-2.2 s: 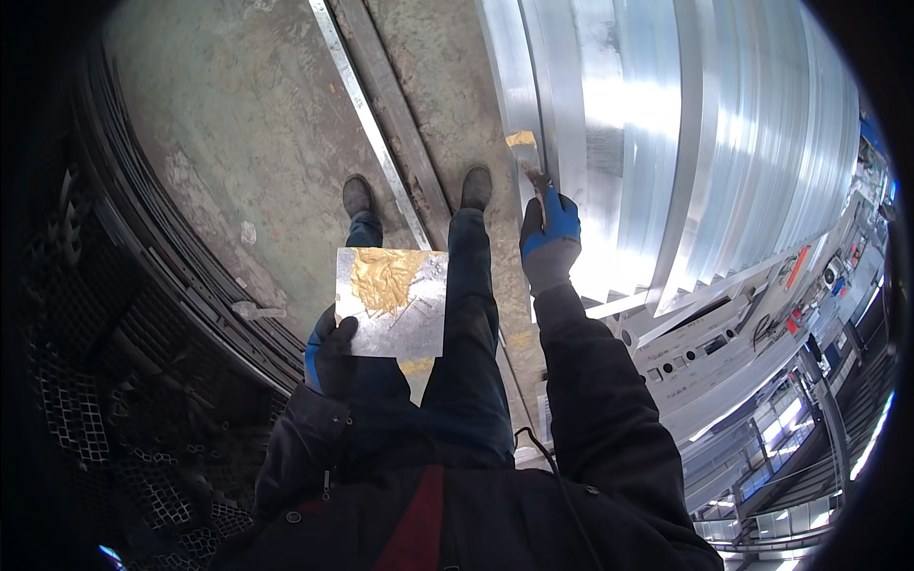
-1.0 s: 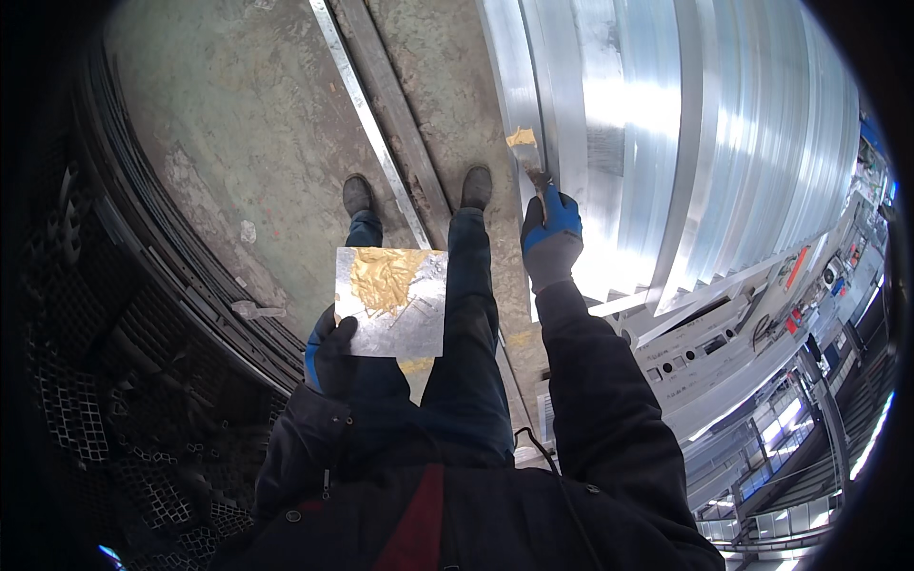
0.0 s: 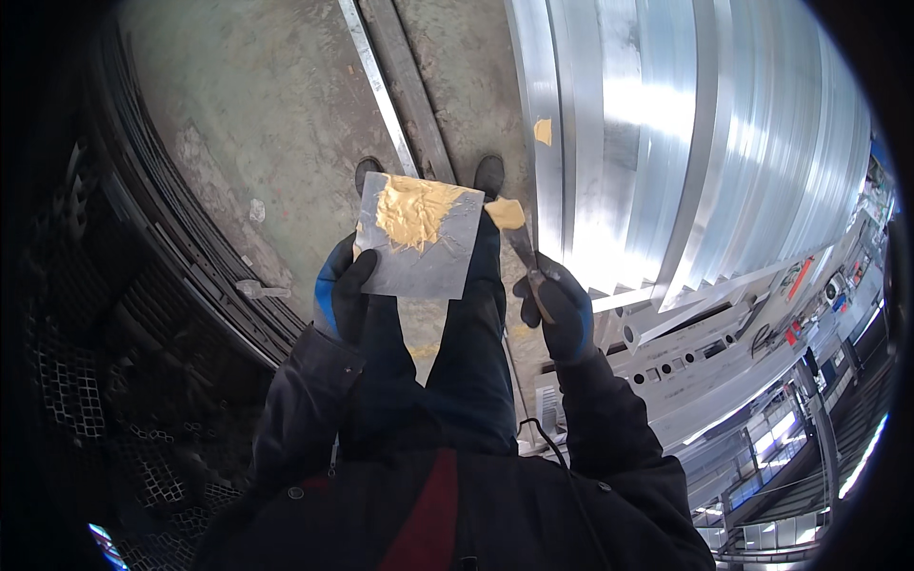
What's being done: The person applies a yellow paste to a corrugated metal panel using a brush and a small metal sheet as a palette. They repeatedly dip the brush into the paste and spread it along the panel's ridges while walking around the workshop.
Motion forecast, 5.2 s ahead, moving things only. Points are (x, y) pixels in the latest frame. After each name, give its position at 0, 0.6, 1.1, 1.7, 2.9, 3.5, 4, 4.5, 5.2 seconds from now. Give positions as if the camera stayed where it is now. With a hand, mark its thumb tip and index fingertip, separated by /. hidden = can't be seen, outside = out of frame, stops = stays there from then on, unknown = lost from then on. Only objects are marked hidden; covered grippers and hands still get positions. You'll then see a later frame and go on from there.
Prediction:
square metal sheet palette with yellow paste: (417, 237) (426, 241) (399, 235) (407, 256) stops
putty knife with wooden handle: (527, 260) (533, 260) (570, 216) (546, 164) (556, 158) (553, 166) (557, 162) (556, 154) (553, 188)
left hand: (368, 259)/(374, 230) (359, 247)/(373, 216) (338, 246)/(360, 215) (351, 272)/(365, 244) stops
right hand: (542, 277)/(529, 256) (551, 280)/(546, 261) (581, 246)/(584, 229) (550, 185)/(554, 167) (557, 179)/(561, 164) (556, 188)/(559, 175) (560, 184)/(561, 164) (557, 175)/(558, 158) (555, 208)/(557, 187)

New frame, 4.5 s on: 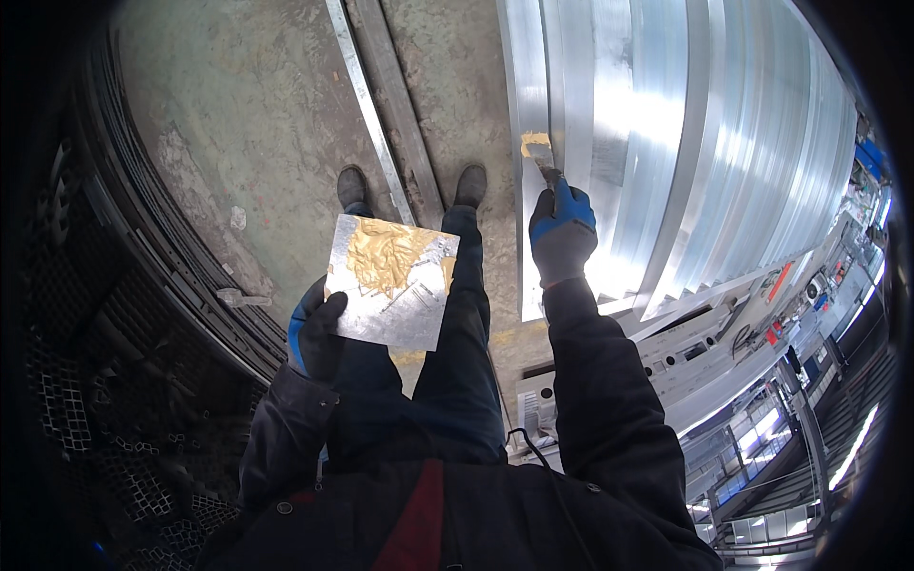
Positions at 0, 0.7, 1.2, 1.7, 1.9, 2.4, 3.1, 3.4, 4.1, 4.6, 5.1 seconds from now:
square metal sheet palette with yellow paste: (390, 283) (388, 280) (384, 281) (382, 281) (381, 281) (348, 301) (181, 404) (236, 435) (499, 493) (547, 492) (628, 479)
putty knife with wooden handle: (550, 173) (546, 209) (546, 169) (536, 182) (536, 202) (523, 284) (497, 444) (474, 493) (510, 493) (529, 511) (591, 500)
left hand: (338, 301)/(349, 269) (335, 298)/(347, 267) (334, 298)/(346, 268) (331, 298)/(341, 268) (330, 298)/(341, 267) (296, 325)/(307, 286) (138, 423)/(135, 376) (180, 457)/(179, 410) (489, 506)/(501, 486) (553, 498)/(559, 485) (638, 480)/(638, 468)
right hand: (550, 194)/(552, 176) (548, 229)/(551, 208) (546, 186)/(547, 169) (538, 203)/(542, 191) (537, 219)/(540, 209) (531, 311)/(525, 294) (482, 469)/(479, 447) (468, 513)/(453, 493) (498, 502)/(501, 492) (523, 518)/(523, 507) (586, 508)/(586, 499)

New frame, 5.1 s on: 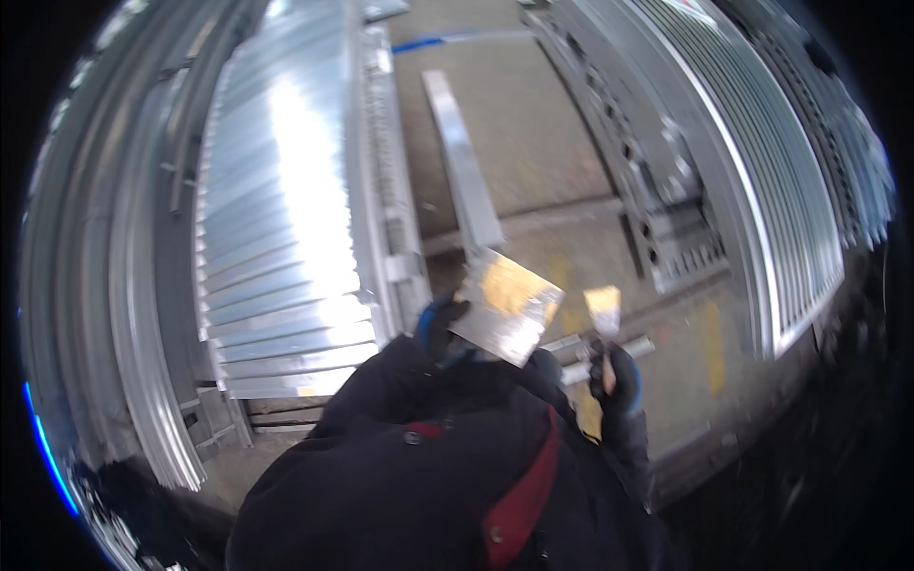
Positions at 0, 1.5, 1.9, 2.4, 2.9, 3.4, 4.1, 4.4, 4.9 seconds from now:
square metal sheet palette with yellow paste: (504, 305) outside outside outside outside outside outside outside outside
putty knife with wooden handle: (607, 340) outside outside outside outside outside outside outside outside
left hand: (469, 308)/(483, 289) outside outside outside outside outside outside outside outside
right hand: (621, 351)/(597, 352) outside outside outside outside outside outside outside outside

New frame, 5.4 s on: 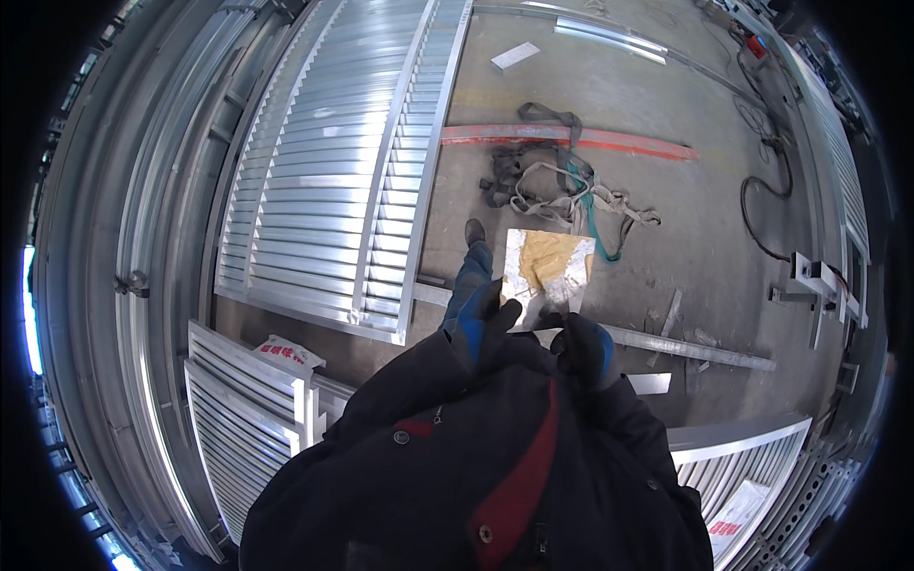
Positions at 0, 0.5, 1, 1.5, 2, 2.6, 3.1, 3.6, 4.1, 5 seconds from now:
square metal sheet palette with yellow paste: (546, 280) (529, 104) (576, 62) (744, 97) (805, 179) (831, 138) (838, 131) (846, 147) (850, 150) (842, 120)
putty knife with wooden handle: (561, 305) (537, 115) (583, 78) (744, 119) (807, 186) (834, 144) (847, 141) (854, 152) (854, 153) (844, 126)
left hand: (522, 310)/(515, 288) (508, 128)/(511, 118) (548, 61)/(554, 62) (737, 91)/(731, 90) (797, 163)/(799, 169) (826, 125)/(827, 130) (838, 123)/(834, 123) (843, 135)/(842, 137) (848, 138)/(848, 143) (840, 114)/(839, 117)
right hand: (569, 324)/(558, 339) (538, 140)/(535, 125) (587, 88)/(580, 92) (751, 120)/(733, 121) (811, 191)/(799, 183) (837, 146)/(831, 145) (850, 144)/(844, 144) (856, 154)/(850, 152) (856, 153)/(851, 152) (846, 127)/(842, 126)

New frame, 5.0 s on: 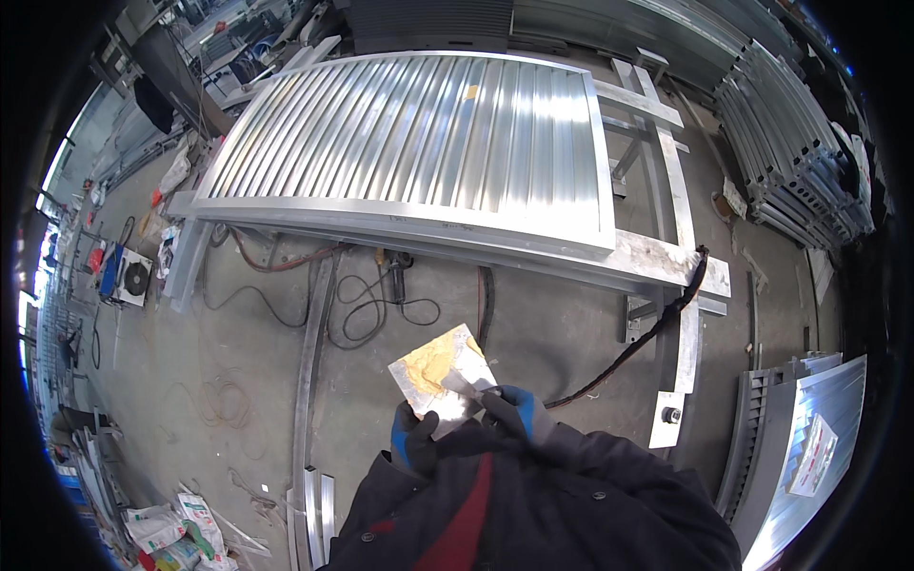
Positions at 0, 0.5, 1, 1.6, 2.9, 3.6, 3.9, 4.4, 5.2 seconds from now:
square metal sheet palette with yellow paste: (444, 380) (355, 321) (321, 258) (261, 259) (215, 257) (237, 217) (233, 210) (228, 208) (221, 205)
putty knife with wooden handle: (474, 394) (377, 333) (341, 255) (273, 245) (209, 231) (240, 212) (239, 214) (230, 209) (240, 186)
left hand: (435, 416)/(434, 387) (339, 350)/(343, 332) (317, 285)/(312, 273) (259, 280)/(256, 272) (205, 275)/(207, 270) (224, 228)/(228, 220) (216, 218)/(223, 215) (210, 211)/(220, 211) (205, 205)/(210, 207)
right hand: (484, 397)/(477, 407) (383, 334)/(388, 349) (349, 251)/(354, 266) (275, 237)/(285, 252) (211, 230)/(216, 231) (241, 214)/(243, 210) (239, 220)/(237, 212) (230, 214)/(229, 203) (238, 185)/(237, 190)

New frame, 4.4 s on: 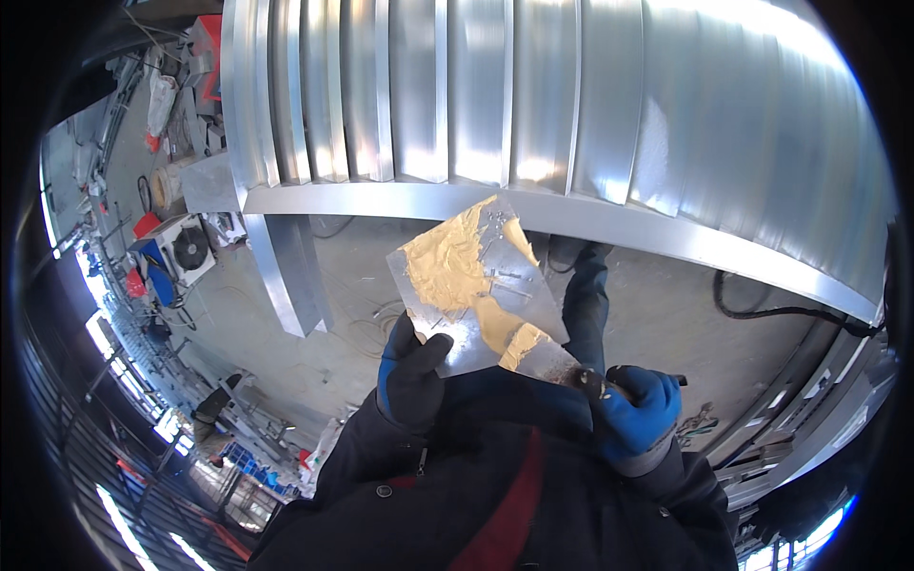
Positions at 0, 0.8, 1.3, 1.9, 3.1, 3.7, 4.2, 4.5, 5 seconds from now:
square metal sheet palette with yellow paste: (476, 287) (409, 255) (365, 271) (360, 275) (355, 272) (354, 272) stops
putty knife with wooden handle: (578, 377) (567, 280) (427, 156) (400, 131) (394, 133) (390, 132) (412, 132) (416, 126) (393, 131)
left hand: (437, 345)/(438, 295) (376, 314)/(366, 270) (350, 327)/(334, 289) (339, 326)/(329, 292) (338, 324)/(326, 289) (335, 324)/(324, 289) (334, 325)/(321, 288) stops
right hand: (597, 402)/(582, 381) (584, 302)/(547, 285) (430, 198)/(438, 160) (403, 168)/(417, 134) (401, 173)/(409, 131) (396, 177)/(401, 134) (423, 132)/(403, 155) (410, 135)/(405, 149) (383, 170)/(407, 124)

